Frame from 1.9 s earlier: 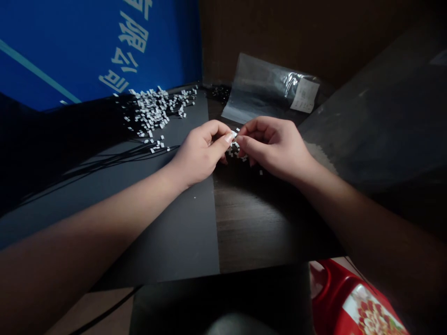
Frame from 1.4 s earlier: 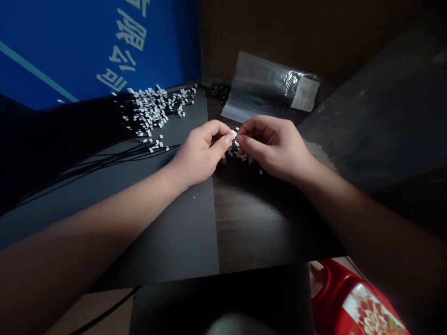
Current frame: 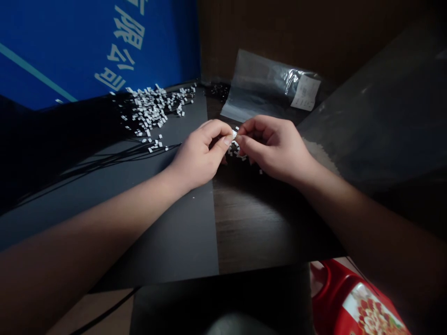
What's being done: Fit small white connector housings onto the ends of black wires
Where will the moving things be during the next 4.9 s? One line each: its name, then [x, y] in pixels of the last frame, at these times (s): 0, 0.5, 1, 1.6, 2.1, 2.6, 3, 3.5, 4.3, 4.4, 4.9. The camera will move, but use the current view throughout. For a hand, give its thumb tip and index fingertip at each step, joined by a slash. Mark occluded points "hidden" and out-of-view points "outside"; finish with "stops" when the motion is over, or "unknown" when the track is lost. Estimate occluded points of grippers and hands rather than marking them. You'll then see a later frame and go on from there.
thin black wire: hidden hidden hidden hidden hidden hidden [274, 194] [251, 204] stops
left hand: [231, 140]/[232, 145] [229, 142]/[231, 146] [228, 142]/[232, 148] [233, 134]/[231, 137] [230, 132]/[228, 136] [228, 133]/[226, 137] [234, 131]/[228, 141] [235, 133]/[230, 140] [231, 135]/[231, 138] stops
right hand: [237, 143]/[239, 143] [235, 145]/[238, 145] [238, 147]/[237, 147] [233, 141]/[236, 144] [228, 139]/[237, 143] [231, 138]/[236, 142] [235, 135]/[229, 136] [232, 137]/[237, 137] [229, 132]/[239, 137] [229, 132]/[239, 137] [229, 136]/[238, 137]

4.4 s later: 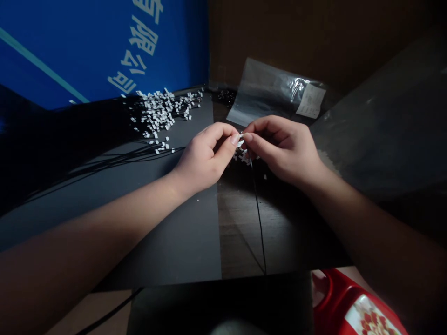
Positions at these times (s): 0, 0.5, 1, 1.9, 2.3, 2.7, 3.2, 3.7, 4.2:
thin black wire: [258, 207] [255, 206] [256, 210] [234, 211] [225, 212] [218, 213] stops
left hand: [237, 139]/[237, 143] [236, 140]/[238, 144] [243, 134]/[241, 141] [236, 144]/[234, 152] stops
right hand: [237, 137]/[245, 142] [236, 140]/[244, 142] [250, 134]/[250, 134] [239, 144]/[238, 146] [237, 147]/[243, 148] [239, 149]/[244, 149] stops

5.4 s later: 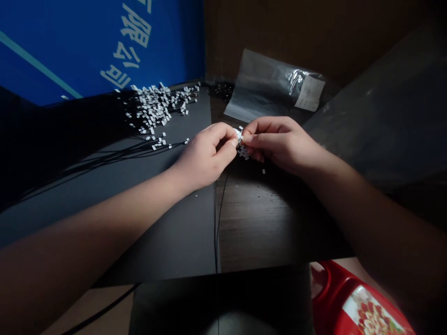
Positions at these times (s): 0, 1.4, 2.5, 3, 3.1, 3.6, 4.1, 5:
right hand: [239, 143]/[244, 144] [238, 145]/[246, 148] [239, 149]/[250, 152] [241, 149]/[249, 152] [242, 149]/[249, 152] [244, 150]/[248, 153] [241, 149]/[248, 150] [236, 146]/[248, 148]

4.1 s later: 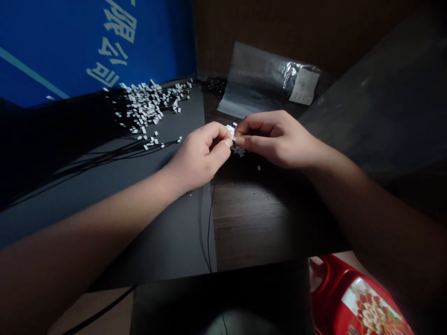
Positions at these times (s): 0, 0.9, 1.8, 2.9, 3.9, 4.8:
left hand: [229, 143]/[228, 149] [229, 143]/[228, 144] [227, 137]/[226, 139] [184, 114]/[184, 118] [177, 140]/[177, 147] [166, 118]/[165, 120]
right hand: [235, 146]/[242, 147] [229, 144]/[242, 145] [226, 138]/[239, 139] [232, 142]/[239, 142] stops

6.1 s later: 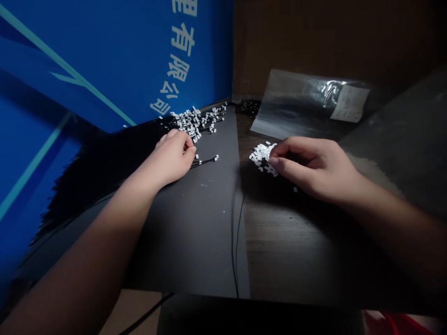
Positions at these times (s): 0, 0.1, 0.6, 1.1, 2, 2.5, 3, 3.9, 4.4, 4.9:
small white connector housing: [269, 160] [269, 160] [270, 159] [270, 159] [268, 160] [264, 161] [257, 171] [256, 174] stops
thin black wire: [239, 223] [239, 223] [239, 223] [238, 224] [239, 224] [233, 224] [230, 226] [225, 226] stops
thin black wire: hidden [120, 183] [117, 178] [121, 182] [119, 183] [155, 193] [253, 174] [252, 177] stops
left hand: [193, 149]/[190, 152] [188, 142]/[185, 141] [196, 131]/[194, 127] [208, 137]/[201, 129] [203, 137]/[202, 133] [248, 160]/[241, 162] [247, 179]/[249, 181] [245, 180]/[247, 186] [244, 181]/[246, 188] [241, 181]/[245, 186]
right hand: [266, 165]/[271, 168] [266, 164]/[271, 166] [267, 163]/[272, 166] [267, 161]/[272, 167] [264, 166]/[272, 168] [257, 167]/[267, 170] [253, 182]/[262, 182] [252, 179]/[259, 186] [251, 182]/[260, 186] [249, 180]/[260, 185]

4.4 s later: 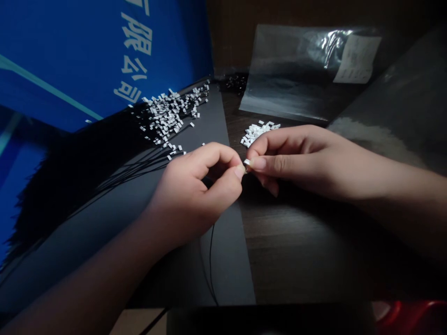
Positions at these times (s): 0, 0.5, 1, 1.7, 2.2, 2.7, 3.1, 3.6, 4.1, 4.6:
left hand: [235, 171]/[238, 180] [231, 172]/[237, 177] [232, 173]/[239, 179] [240, 170]/[239, 174] [238, 167]/[236, 172] [242, 170]/[240, 174] [241, 175]/[241, 175] [235, 171]/[236, 175] [239, 171]/[241, 177] [237, 170]/[241, 170]

